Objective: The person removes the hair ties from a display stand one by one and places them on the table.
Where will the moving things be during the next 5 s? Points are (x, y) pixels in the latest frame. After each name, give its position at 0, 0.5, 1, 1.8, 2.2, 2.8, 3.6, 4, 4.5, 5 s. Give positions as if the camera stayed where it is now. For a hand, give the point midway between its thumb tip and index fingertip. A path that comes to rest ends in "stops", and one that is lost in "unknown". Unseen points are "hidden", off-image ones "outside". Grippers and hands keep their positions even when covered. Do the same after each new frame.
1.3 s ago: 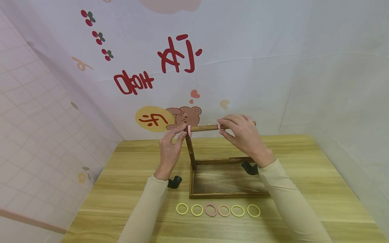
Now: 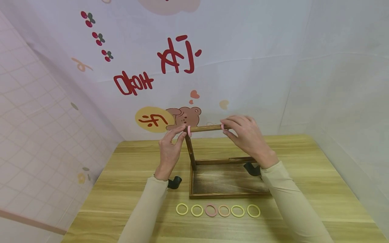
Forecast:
pink hair tie: (222, 126) (224, 126) (226, 126) (230, 126) (232, 125) (234, 125) (238, 125) (240, 125) (242, 125) (245, 125)
right hand: (223, 127) (225, 127) (227, 127) (231, 126) (233, 126) (235, 126) (240, 125) (241, 125) (243, 125) (246, 126)

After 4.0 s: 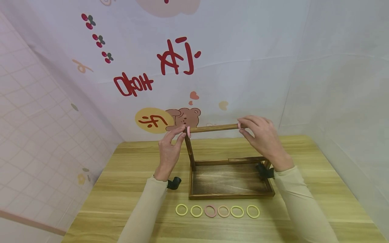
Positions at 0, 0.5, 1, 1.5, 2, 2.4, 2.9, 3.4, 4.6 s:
pink hair tie: (239, 126) (241, 125) (244, 126) (249, 128) (254, 125) (257, 125) (262, 132) (264, 145) (265, 175)
right hand: (240, 126) (242, 126) (245, 127) (250, 129) (255, 126) (258, 127) (263, 134) (266, 146) (267, 176)

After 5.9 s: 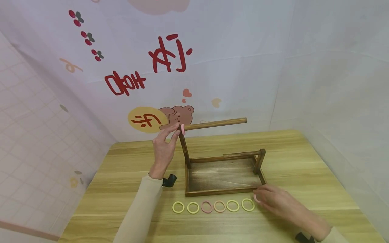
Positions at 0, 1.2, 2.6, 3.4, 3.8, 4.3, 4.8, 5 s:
right hand: (255, 200) (259, 204) (229, 172) (207, 149) (197, 139) (189, 133) (184, 131) (182, 132)

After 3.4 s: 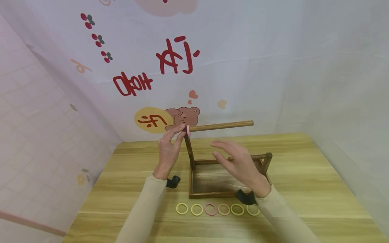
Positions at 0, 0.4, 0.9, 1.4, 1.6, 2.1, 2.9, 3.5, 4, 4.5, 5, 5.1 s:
right hand: (212, 150) (203, 140) (195, 134) (190, 133) (188, 133) (187, 133) (187, 132) (188, 130) (189, 130) (192, 128) stops

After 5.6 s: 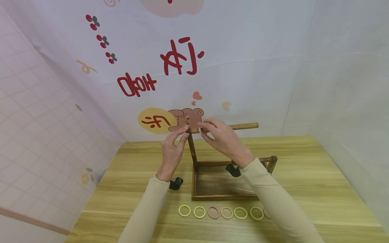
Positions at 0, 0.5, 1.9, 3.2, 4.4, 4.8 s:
light pink hair tie: (199, 130) (202, 129) (208, 130) (214, 130) (219, 129) (221, 129)
right hand: (200, 130) (202, 130) (208, 130) (214, 130) (219, 129) (221, 129)

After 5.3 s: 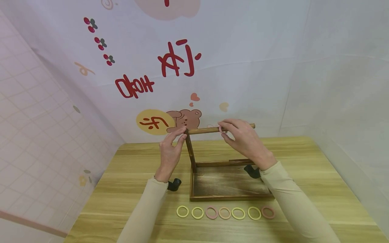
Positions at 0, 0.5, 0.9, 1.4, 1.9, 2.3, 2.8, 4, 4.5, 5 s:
light pink hair tie: (220, 130) (222, 129) (223, 129) (225, 129) (227, 129) (228, 129) (231, 129) (235, 128) (238, 128) (240, 128)
right hand: (221, 130) (222, 129) (224, 129) (226, 129) (228, 129) (230, 129) (232, 129) (236, 128) (239, 128) (241, 128)

